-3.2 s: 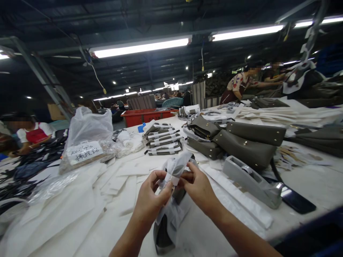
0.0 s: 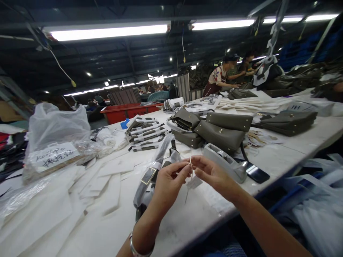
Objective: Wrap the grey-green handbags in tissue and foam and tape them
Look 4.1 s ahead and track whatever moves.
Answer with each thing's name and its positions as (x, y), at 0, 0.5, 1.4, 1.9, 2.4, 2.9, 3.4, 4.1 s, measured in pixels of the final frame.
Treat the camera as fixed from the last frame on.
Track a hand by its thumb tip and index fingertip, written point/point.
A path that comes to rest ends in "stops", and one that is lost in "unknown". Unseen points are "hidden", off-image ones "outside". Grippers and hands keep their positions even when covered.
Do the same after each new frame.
hang tag with string: (193, 181) (199, 180) (210, 187) (211, 185) (207, 189) (207, 192) (213, 190) (189, 215)
left hand: (192, 167)/(194, 166) (184, 168)/(185, 160) (199, 191)/(200, 176) (191, 186)/(185, 179) (185, 174)/(183, 176) (186, 175)/(182, 186) (184, 172)/(180, 188) (179, 174)/(175, 181)
right hand: (194, 171)/(188, 163) (201, 175)/(194, 169) (207, 173)/(199, 165) (213, 173)/(205, 168) (208, 181)/(199, 173) (205, 184)/(197, 178) (216, 187)/(212, 186) (183, 191)/(177, 187)

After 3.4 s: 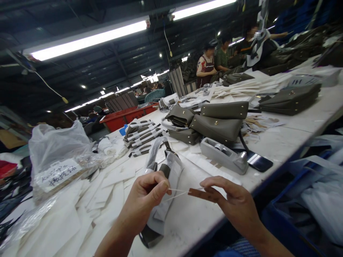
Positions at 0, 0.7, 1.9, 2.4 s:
wrapped grey-green handbag: (162, 203) (162, 203) (146, 199) (145, 201)
hang tag with string: (200, 194) (175, 227) (158, 226) (151, 230)
left hand: (165, 181)/(164, 198) (160, 185)/(159, 191) (139, 204)/(143, 202) (117, 196)/(119, 207)
right hand: (207, 189)/(203, 187) (170, 199)/(167, 195) (142, 196)/(145, 198) (145, 215)/(147, 196)

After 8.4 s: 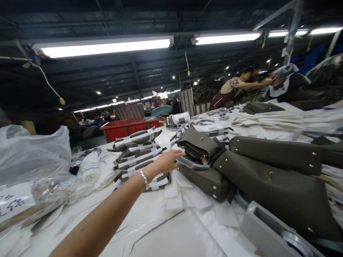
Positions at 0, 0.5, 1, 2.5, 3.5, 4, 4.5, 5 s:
grey-green handbag with gold clasp: (199, 145) (200, 139) outside hidden outside outside outside outside
left hand: (179, 163)/(183, 155) (185, 112)/(182, 111) (128, 113)/(131, 125) unknown

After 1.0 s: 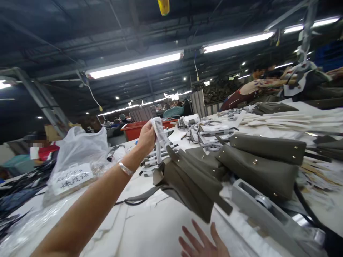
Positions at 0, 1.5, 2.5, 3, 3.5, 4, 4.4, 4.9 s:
grey-green handbag with gold clasp: (190, 184) outside outside outside outside outside outside outside
left hand: (162, 120)/(162, 125) outside outside outside outside outside outside outside
right hand: (214, 220)/(191, 227) outside outside outside outside outside outside outside

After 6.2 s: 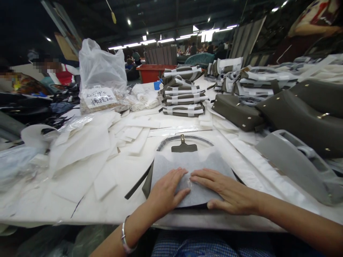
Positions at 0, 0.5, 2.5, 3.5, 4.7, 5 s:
grey-green handbag with gold clasp: (189, 180) (188, 179) hidden (185, 165) (189, 175) (186, 176)
white tissue sheet: (190, 178) (188, 177) hidden (186, 167) (192, 177) (193, 182)

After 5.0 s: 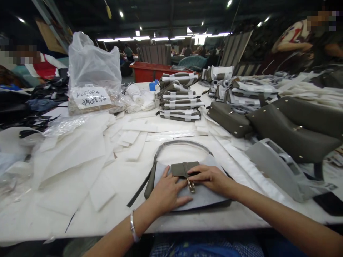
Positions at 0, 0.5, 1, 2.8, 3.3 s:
white tissue sheet: (196, 190) (193, 191) (188, 189) (196, 181) (199, 185)
small white foam piece: hidden hidden hidden (197, 127) (187, 166)
left hand: (191, 199)/(192, 180) (190, 200)/(187, 185) (188, 201)/(193, 199) stops
right hand: (195, 179)/(188, 179) (194, 188)/(187, 182) (189, 189)/(188, 188) (220, 127)/(219, 120) (219, 168)/(198, 161)

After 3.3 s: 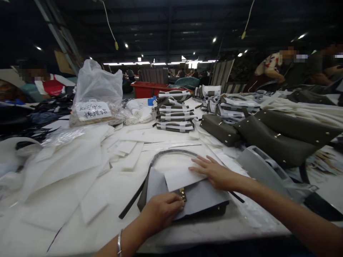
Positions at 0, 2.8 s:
grey-green handbag with gold clasp: (182, 193) (180, 181)
white tissue sheet: (196, 196) (189, 177)
right hand: (212, 174)/(191, 168) outside

